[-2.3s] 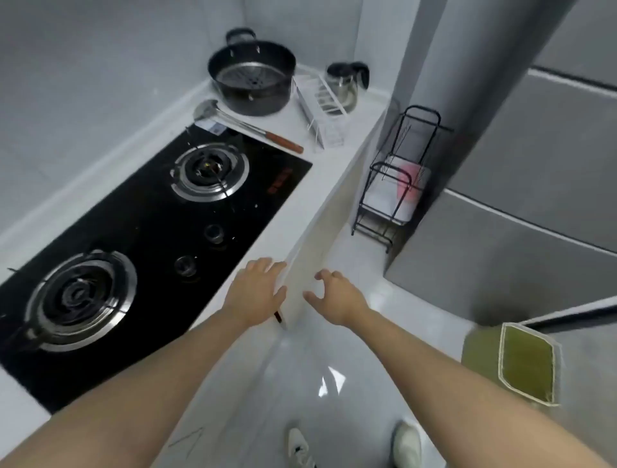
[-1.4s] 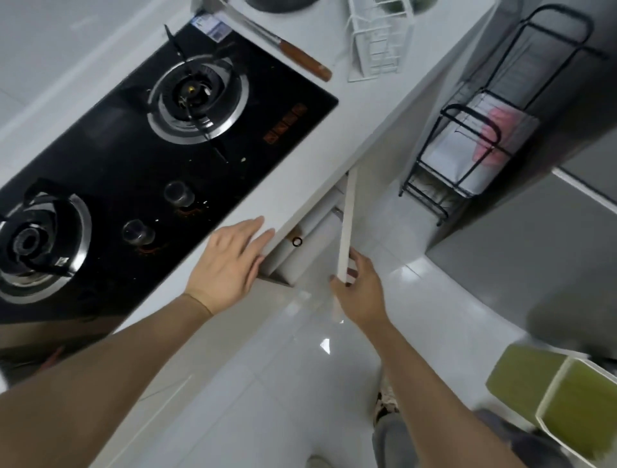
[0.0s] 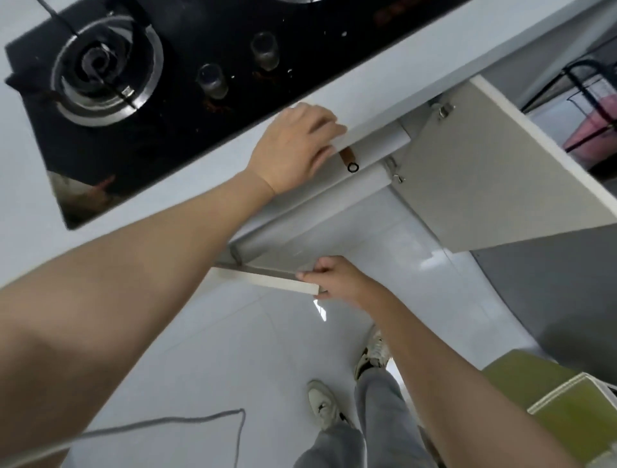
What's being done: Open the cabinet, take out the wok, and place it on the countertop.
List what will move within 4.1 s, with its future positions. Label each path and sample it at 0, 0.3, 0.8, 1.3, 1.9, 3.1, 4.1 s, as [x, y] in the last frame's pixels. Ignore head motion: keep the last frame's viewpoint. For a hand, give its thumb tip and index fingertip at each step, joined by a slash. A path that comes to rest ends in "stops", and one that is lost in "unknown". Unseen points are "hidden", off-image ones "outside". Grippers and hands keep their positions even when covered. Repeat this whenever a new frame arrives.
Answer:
beige cabinet door: [265, 275] [247, 309] [209, 333] stops
black wok with wooden handle: [345, 154] [345, 154] [345, 154] [352, 162] [368, 148] [383, 178] hidden
large glass lid with wooden knob: hidden hidden hidden hidden [371, 142] [387, 168] hidden
left hand: [328, 147]/[335, 129] [287, 179]/[323, 135] [358, 136]/[355, 112] [361, 127]/[348, 114] [364, 139]/[363, 124] [421, 224]/[419, 242] outside
right hand: [293, 276]/[315, 278] [240, 369]/[262, 347] [346, 199]/[355, 217] [345, 165]/[340, 165] [386, 220]/[386, 229] [406, 270]/[410, 277] outside

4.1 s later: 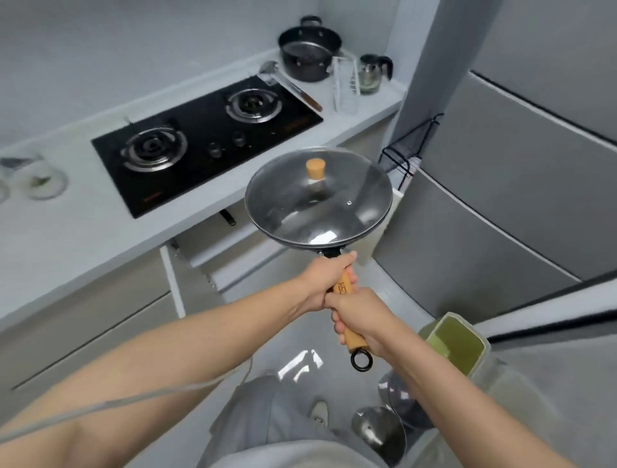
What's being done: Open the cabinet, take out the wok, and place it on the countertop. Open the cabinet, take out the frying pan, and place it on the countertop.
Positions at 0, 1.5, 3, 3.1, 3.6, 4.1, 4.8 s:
black wok with wooden handle: [319, 205] outside outside stops
large glass lid with wooden knob: [318, 195] outside outside stops
small black frying pan with dark handle: [226, 214] [226, 214] [226, 214] [226, 214] [226, 214] [226, 214] [232, 225]
left hand: [354, 254]/[349, 271] outside [53, 250]/[56, 242] [98, 242]/[100, 235] [221, 206]/[222, 194] [225, 203]/[231, 189] [225, 204]/[232, 189]
right hand: [328, 306]/[328, 306] outside [73, 265]/[86, 270] [118, 257]/[127, 261] [233, 222]/[238, 232] [235, 223]/[235, 229] [242, 242]/[243, 249]

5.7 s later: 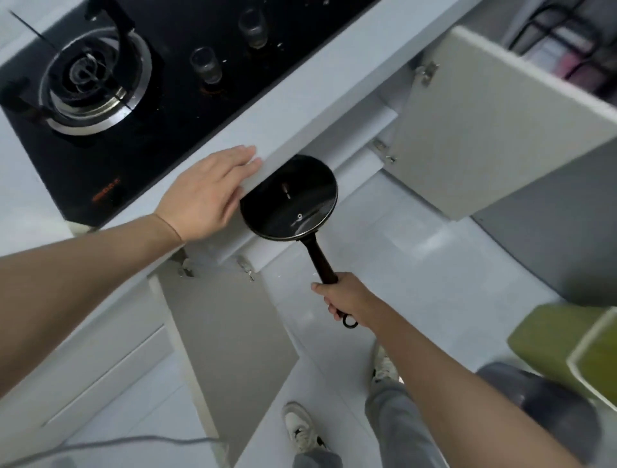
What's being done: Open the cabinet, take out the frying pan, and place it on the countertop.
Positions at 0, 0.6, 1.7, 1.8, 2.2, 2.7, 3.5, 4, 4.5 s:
beige cabinet door: [227, 352] [227, 352] [227, 352] [227, 352] [227, 352] [227, 352] [249, 358] [273, 261] [276, 238]
small black frying pan with dark handle: [290, 203] [442, 320] outside outside outside outside outside stops
small glass lid with dark knob: [289, 196] [431, 263] outside outside outside outside outside stops
left hand: [237, 186]/[253, 158] [447, 292]/[456, 198] outside outside outside outside [152, 271]/[161, 214] [155, 240]/[183, 194] [279, 141]/[286, 111]
right hand: [311, 286]/[322, 290] outside outside outside outside outside [185, 370]/[197, 340] [257, 252]/[267, 243] [330, 183]/[360, 138]

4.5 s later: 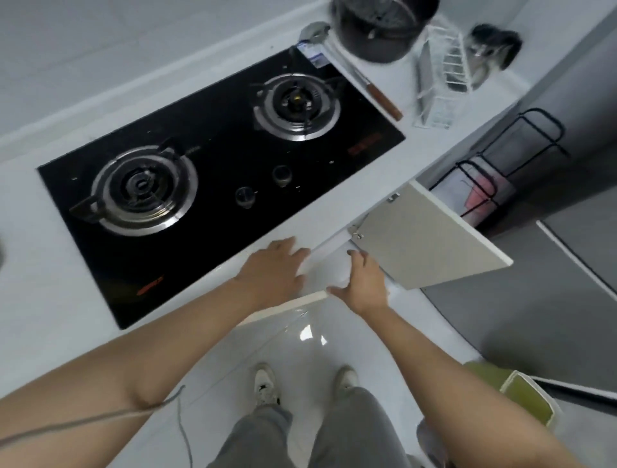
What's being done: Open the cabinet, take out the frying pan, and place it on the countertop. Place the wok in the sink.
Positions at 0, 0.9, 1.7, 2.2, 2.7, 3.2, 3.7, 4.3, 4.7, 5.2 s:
beige cabinet door: [424, 241] [383, 227] [412, 274] hidden hidden hidden hidden hidden hidden hidden
left hand: [304, 273]/[307, 246] [351, 214]/[368, 200] [214, 296]/[200, 264] outside outside outside outside unknown
right hand: [327, 288]/[350, 255] [400, 238]/[405, 229] [229, 310]/[225, 325] outside outside outside outside unknown

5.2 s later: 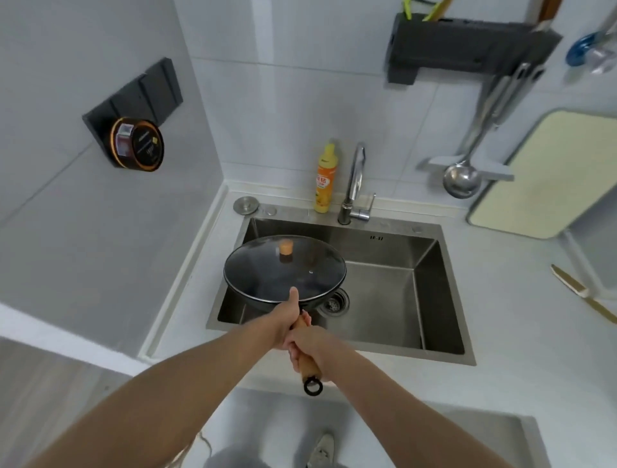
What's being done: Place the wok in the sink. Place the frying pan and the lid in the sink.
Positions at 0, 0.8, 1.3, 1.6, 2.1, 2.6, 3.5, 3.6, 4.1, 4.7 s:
small black frying pan with dark handle: outside outside outside outside outside outside outside outside [503, 401] [407, 298]
small glass lid with dark knob: outside outside outside outside outside outside outside outside [483, 386] [364, 274]
left hand: [294, 287]/[306, 318] [288, 282]/[291, 302] [277, 310]/[276, 327] [336, 331]/[325, 322] outside unknown
right hand: [292, 351]/[294, 330] [267, 326]/[269, 318] [268, 327]/[247, 338] [303, 359]/[299, 357] outside unknown

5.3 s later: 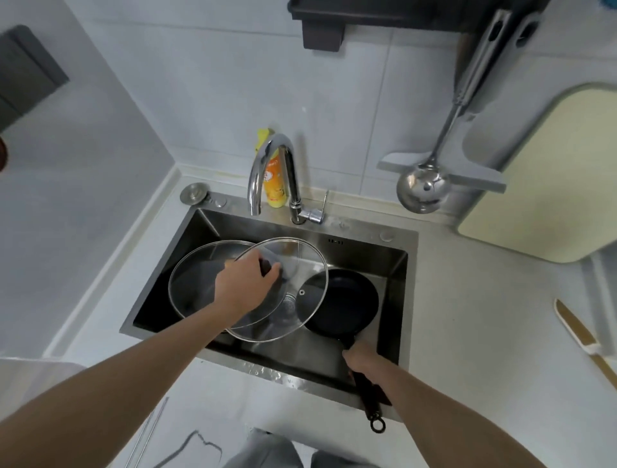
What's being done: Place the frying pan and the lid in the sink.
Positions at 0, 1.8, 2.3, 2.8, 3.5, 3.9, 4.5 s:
large glass lid with wooden knob: [220, 280] [220, 280] [220, 280] [226, 284] [235, 281] [350, 319] [534, 446]
small glass lid with dark knob: [275, 290] [494, 288] [488, 288] stops
left hand: [278, 262]/[262, 266] [489, 327]/[508, 308] [343, 265]/[348, 261] [168, 286]/[169, 291] [169, 268]/[168, 265] [277, 293]/[280, 282] [466, 383]/[469, 387]
right hand: [349, 354]/[348, 362] [517, 310]/[513, 313] [402, 266]/[403, 271] [218, 273]/[232, 254] [228, 263]/[231, 258] [352, 299]/[356, 293] [554, 436]/[557, 426]

